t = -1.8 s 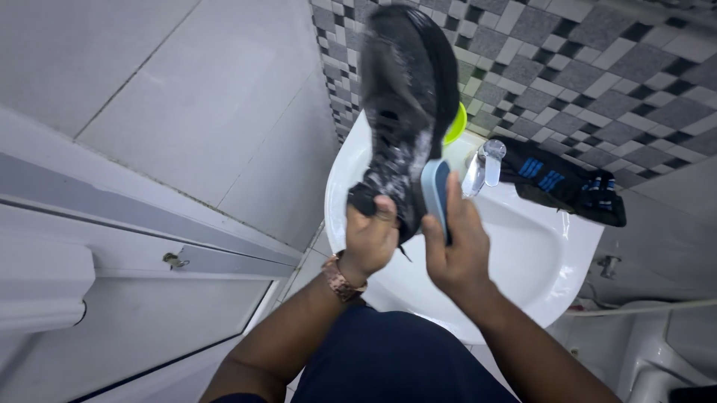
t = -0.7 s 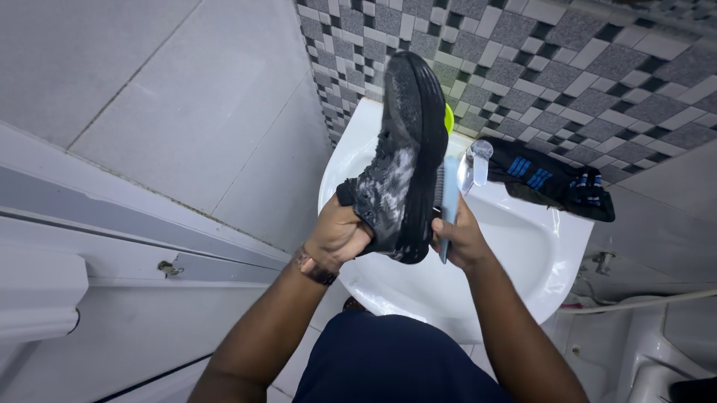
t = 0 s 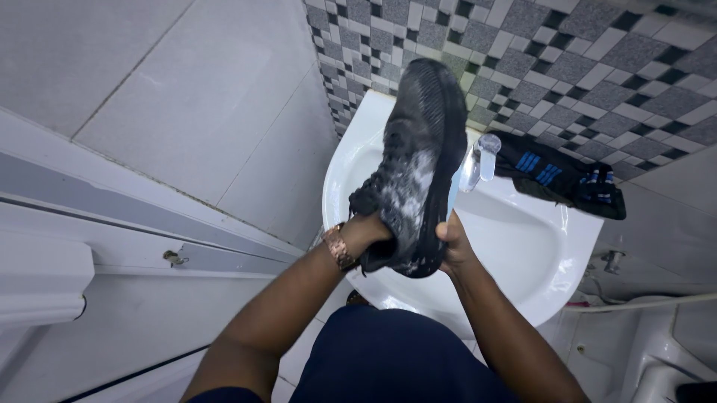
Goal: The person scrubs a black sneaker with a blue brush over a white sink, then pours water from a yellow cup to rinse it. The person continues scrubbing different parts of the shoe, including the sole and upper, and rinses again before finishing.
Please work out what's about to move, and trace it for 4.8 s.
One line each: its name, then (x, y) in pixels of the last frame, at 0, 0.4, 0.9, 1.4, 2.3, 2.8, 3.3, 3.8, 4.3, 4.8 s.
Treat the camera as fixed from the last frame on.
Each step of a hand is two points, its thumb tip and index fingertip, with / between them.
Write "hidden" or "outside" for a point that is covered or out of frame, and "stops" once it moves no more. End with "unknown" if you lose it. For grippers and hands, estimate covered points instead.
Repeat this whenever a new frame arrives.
black sneaker: (417, 168) (395, 159) (404, 164) (392, 164) (395, 172) (406, 180) (397, 172) (395, 183) (398, 177) (406, 174)
blue scrub brush: (453, 201) (467, 197) (440, 165) (423, 159) (440, 115) (456, 112) (453, 104) (459, 117) (440, 151) (445, 172)
left hand: (415, 218)/(422, 197) (415, 194)/(420, 171) (419, 196)/(424, 164) (406, 185)/(406, 148) (413, 200)/(418, 167) (414, 208)/(421, 178) (410, 205)/(419, 172) (416, 173)/(419, 143) (432, 177)/(421, 144) (435, 210)/(440, 167)
right hand: (434, 229)/(413, 185) (453, 190)/(450, 183) (439, 185)/(453, 149) (427, 181)/(440, 142) (434, 135)/(454, 96) (453, 136)/(472, 95) (447, 126)/(465, 83) (442, 149)/(451, 105) (432, 184)/(424, 145) (446, 200)/(432, 157)

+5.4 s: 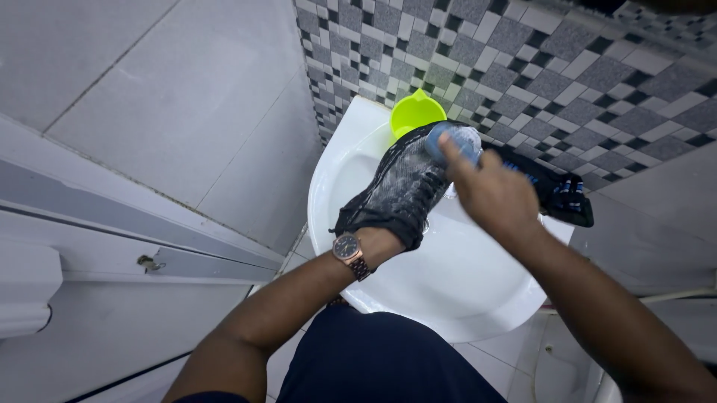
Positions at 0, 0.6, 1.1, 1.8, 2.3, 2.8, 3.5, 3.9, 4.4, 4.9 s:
black sneaker: (401, 184) (391, 189) (385, 194) (388, 192) (395, 192) (395, 188) (379, 250) (365, 253) (386, 248) (409, 239)
blue scrub brush: (451, 148) (432, 158) (435, 150) (442, 163) (461, 150) (457, 146) (417, 263) (395, 268) (420, 251) (443, 236)
left hand: (432, 184)/(433, 166) (437, 196)/(438, 175) (439, 198)/(441, 178) (445, 193)/(447, 176) (447, 190)/(450, 174) (445, 191)/(450, 176) (387, 252)/(386, 255) (366, 283)/(353, 283) (378, 247)/(381, 227) (405, 229)/(393, 218)
right hand: (453, 190)/(432, 154) (429, 187)/(420, 149) (428, 178)/(425, 143) (429, 196)/(423, 159) (446, 180)/(450, 144) (442, 181)/(446, 141) (411, 255)/(418, 247) (392, 258)/(389, 255) (414, 253)/(422, 225) (435, 243)/(452, 217)

